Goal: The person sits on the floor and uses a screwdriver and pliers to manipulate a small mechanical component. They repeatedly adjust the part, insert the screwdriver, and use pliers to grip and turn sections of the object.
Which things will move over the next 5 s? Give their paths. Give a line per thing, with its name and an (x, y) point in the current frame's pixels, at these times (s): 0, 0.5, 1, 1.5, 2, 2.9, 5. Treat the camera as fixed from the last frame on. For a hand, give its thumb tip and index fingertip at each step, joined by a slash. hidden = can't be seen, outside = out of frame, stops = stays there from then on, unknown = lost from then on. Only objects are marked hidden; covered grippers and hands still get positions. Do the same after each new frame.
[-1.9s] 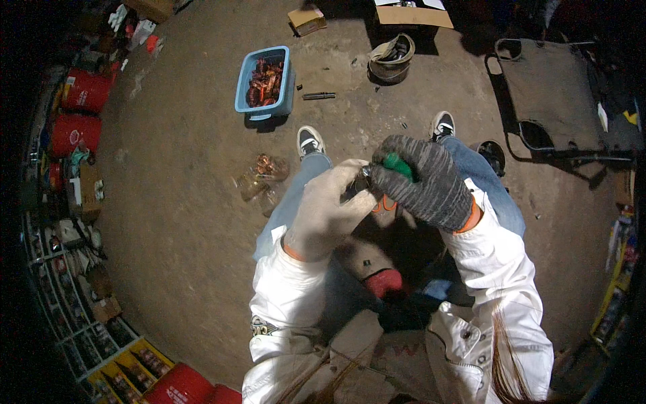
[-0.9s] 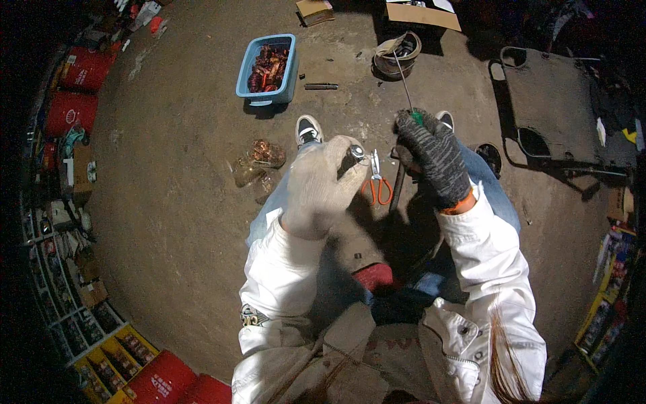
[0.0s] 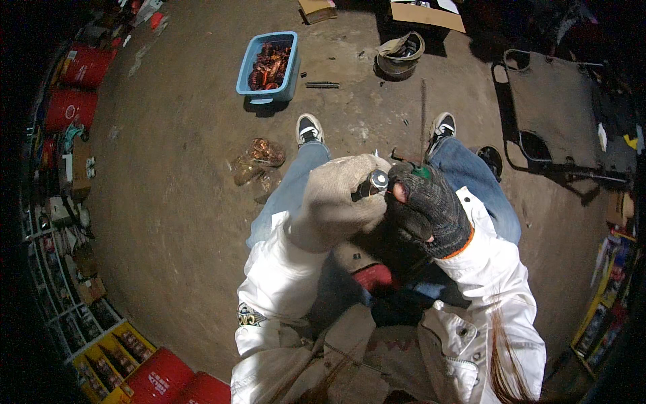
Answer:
black ignition coil with metal tip: (370, 186) (373, 167) (314, 178) (304, 152) (268, 168) (236, 164) (325, 250)
green-handled screwdriver: (423, 164) (417, 197) (453, 108) (347, 208) stops
left hand: (387, 193)/(383, 179) (376, 169)/(377, 145) (315, 128)/(319, 123) (305, 163)/(308, 129) (245, 138)/(263, 117) (234, 138)/(244, 127) (321, 238)/(313, 234)
right hand: (396, 230)/(376, 193) (377, 213)/(378, 201) (421, 133)/(420, 123) (369, 204)/(377, 202) (389, 222)/(393, 223) (306, 182)/(307, 179) (489, 209)/(492, 205)

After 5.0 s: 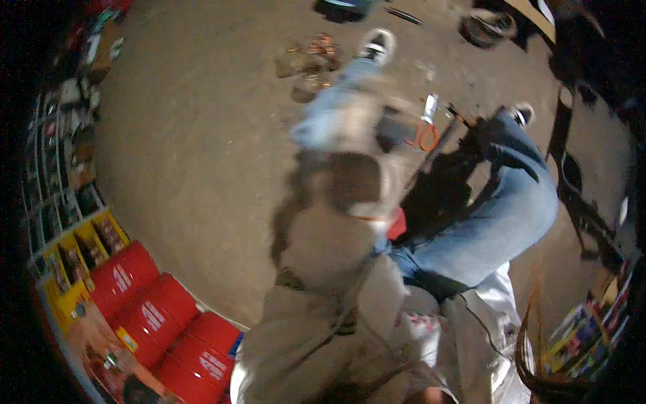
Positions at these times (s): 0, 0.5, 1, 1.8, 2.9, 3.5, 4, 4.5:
black ignition coil with metal tip: (394, 129) (510, 210) (485, 262) (476, 267) (545, 151) (490, 61) (491, 104) (487, 77)
left hand: (396, 114)/(385, 109) (519, 229)/(523, 205) (485, 269)/(500, 251) (472, 281)/(475, 264) (534, 183)/(535, 146) (509, 64)/(508, 45) (486, 72)/(494, 51) (471, 61)/(475, 60)
right hand: (519, 192)/(522, 190) (557, 234)/(573, 206) (503, 273)/(499, 256) (486, 267)/(481, 256) (576, 154)/(570, 129) (467, 115)/(465, 78) (474, 125)/(474, 99) (482, 104)/(499, 80)

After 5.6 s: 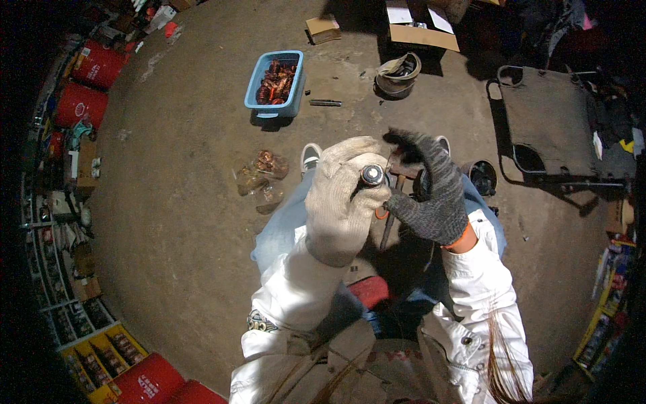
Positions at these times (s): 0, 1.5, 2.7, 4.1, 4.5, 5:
black ignition coil with metal tip: (370, 179) (341, 122) (328, 129) (407, 171) (416, 177) (402, 189)
left hand: (381, 184)/(380, 159) (336, 85)/(341, 89) (327, 102)/(337, 106) (397, 185)/(391, 186) (403, 193)/(395, 187) (392, 177)/(405, 192)
right hand: (386, 194)/(393, 143) (360, 180)/(345, 162) (352, 160)/(342, 152) (418, 157)/(417, 137) (433, 172)/(424, 135) (416, 153)/(409, 144)

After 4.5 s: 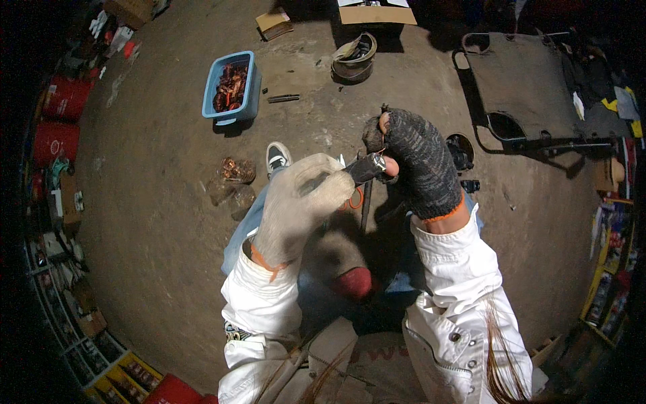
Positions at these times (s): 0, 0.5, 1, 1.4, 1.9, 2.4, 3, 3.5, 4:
black ignition coil with metal tip: (361, 171) (348, 186) (347, 192) (333, 189) (345, 187) (346, 195) (341, 149) (222, 157) (220, 148)
left hand: (348, 191)/(342, 185) (333, 176)/(356, 188) (335, 201)/(361, 195) (324, 175)/(361, 167) (328, 169)/(361, 170) (337, 161)/(370, 187) (331, 178)/(351, 165) (239, 163)/(242, 136) (227, 157)/(230, 144)
right hand: (377, 164)/(364, 122) (356, 145)/(349, 135) (351, 158)/(340, 146) (341, 194)/(326, 146) (333, 206)/(344, 160) (332, 212)/(350, 174) (348, 163)/(341, 129) (345, 194)/(352, 191) (323, 226)/(336, 225)

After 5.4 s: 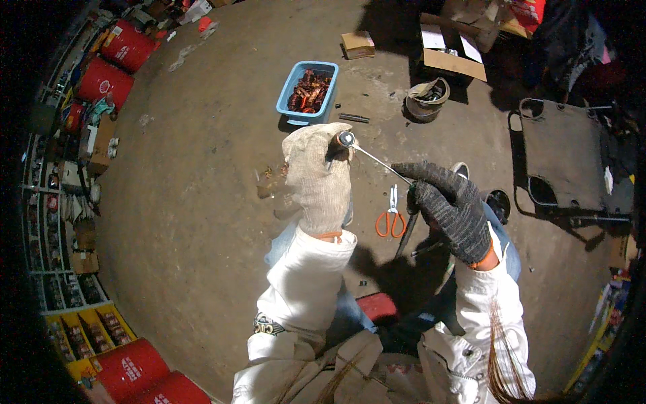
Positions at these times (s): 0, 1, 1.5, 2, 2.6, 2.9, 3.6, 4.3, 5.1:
black ignition coil with metal tip: (340, 145) (365, 161) (372, 176) (369, 190) (372, 200) (374, 201) (369, 216) (371, 217) (367, 221)
green-handled screwdriver: (396, 173) (420, 126) (422, 169) (420, 188) (426, 193) (429, 197) (431, 212) (430, 217) (423, 212)
left hand: (346, 144)/(343, 130) (380, 165)/(375, 151) (385, 170)/(390, 155) (365, 180)/(389, 183) (378, 182)/(387, 186) (371, 179)/(386, 194) (379, 189)/(385, 197) (380, 204)/(378, 209) (378, 217)/(377, 207)
right hand: (417, 190)/(401, 169) (427, 148)/(428, 132) (442, 188)/(440, 172) (441, 204)/(443, 185) (447, 208)/(444, 190) (450, 212)/(450, 193) (457, 225)/(454, 203) (448, 227)/(445, 215) (442, 215)/(438, 202)

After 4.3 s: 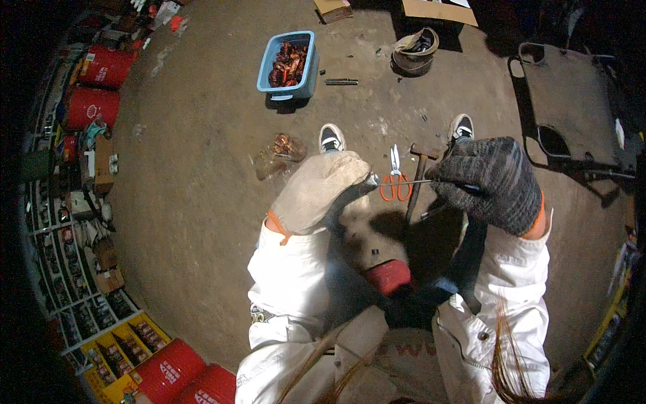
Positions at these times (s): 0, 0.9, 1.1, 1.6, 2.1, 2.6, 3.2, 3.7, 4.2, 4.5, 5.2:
black ignition coil with metal tip: (355, 190) (353, 195) (354, 193) (350, 194) (346, 187) (347, 177) (349, 165) (354, 149) (368, 138) stops
green-handled screwdriver: (424, 182) (417, 176) (417, 172) (413, 168) (415, 160) (421, 161) (422, 103) (374, 195) hidden hidden hidden
hammer: (417, 182) (417, 182) (417, 182) (417, 182) (417, 182) (417, 182) (417, 182) (417, 182) (420, 163) stops
left hand: (362, 175)/(363, 180) (363, 189)/(363, 177) (361, 178)/(361, 178) (352, 162)/(355, 188) (343, 158)/(355, 179) (338, 145)/(356, 164) (343, 133)/(352, 149) (368, 166)/(368, 145) (365, 158)/(366, 148) (362, 139)/(362, 135) (359, 139)/(357, 138)
right hand: (442, 195)/(438, 180) (437, 179)/(432, 164) (436, 173)/(428, 161) (429, 170)/(424, 162) (430, 162)/(426, 152) (440, 173)/(437, 158) (439, 119)/(434, 118) (374, 199)/(383, 187) (407, 203)/(416, 207) stops

